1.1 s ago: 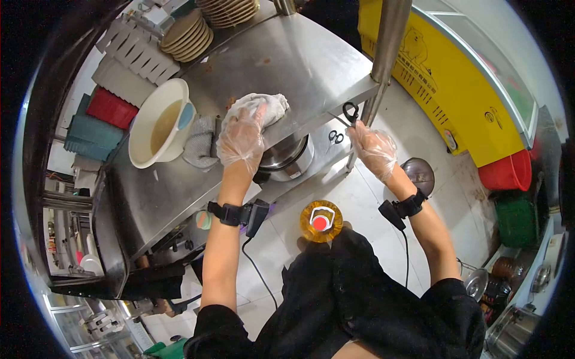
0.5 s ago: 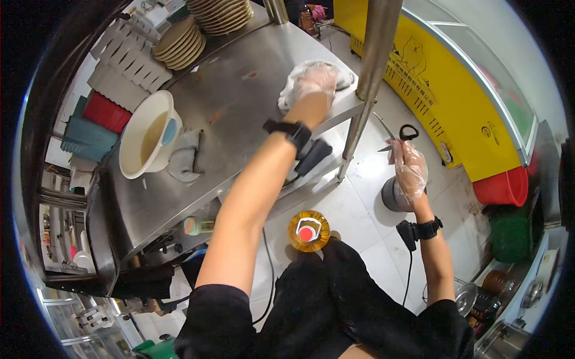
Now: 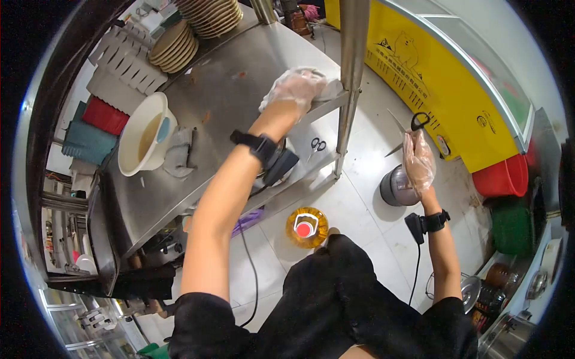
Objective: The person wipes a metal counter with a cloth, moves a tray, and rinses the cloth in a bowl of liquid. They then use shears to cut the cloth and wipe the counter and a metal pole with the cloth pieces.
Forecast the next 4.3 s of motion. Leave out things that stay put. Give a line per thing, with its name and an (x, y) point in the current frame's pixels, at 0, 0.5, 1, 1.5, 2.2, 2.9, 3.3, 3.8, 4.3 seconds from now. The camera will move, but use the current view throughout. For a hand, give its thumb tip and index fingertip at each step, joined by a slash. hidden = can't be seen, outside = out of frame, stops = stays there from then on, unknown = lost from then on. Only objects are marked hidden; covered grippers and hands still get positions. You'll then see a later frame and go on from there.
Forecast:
white cleaning cloth: (305, 87) (304, 85) (283, 40) (296, 73) (262, 98) (276, 75) (286, 65) (313, 51) (311, 71)
black-handled shears: (409, 135) (392, 71) (381, 42) (321, 30) (310, 33) (333, 51) (342, 60) (353, 47) (364, 52)
left hand: (304, 91)/(318, 84) (299, 88)/(309, 79) (287, 38)/(286, 36) (299, 90)/(295, 81) (264, 128)/(258, 110) (283, 91)/(279, 75) (299, 84)/(291, 65) (318, 63)/(324, 54) (327, 92)/(327, 75)
right hand: (407, 137)/(410, 133) (390, 75)/(396, 77) (383, 44)/(388, 46) (326, 31)/(331, 36) (318, 35)/(322, 37) (344, 55)/(346, 53) (351, 59)/(354, 56) (358, 48)/(364, 50) (367, 53)/(373, 55)

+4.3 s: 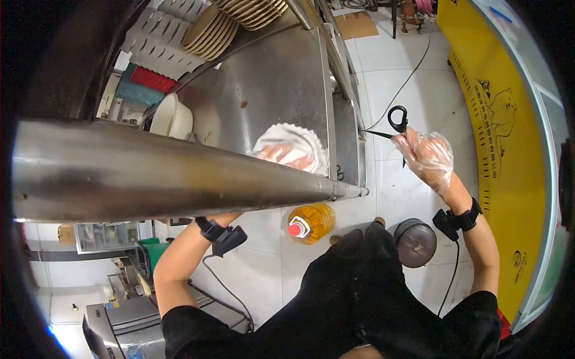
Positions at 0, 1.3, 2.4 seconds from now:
white cleaning cloth: (290, 148) (255, 95) (205, 147)
black-handled shears: (396, 134) (420, 155) (237, 143)
left hand: (294, 182)/(309, 160) (246, 116)/(248, 106) (201, 157)/(208, 143)
right hand: (395, 139)/(409, 142) (417, 161)/(420, 163) (234, 152)/(245, 143)

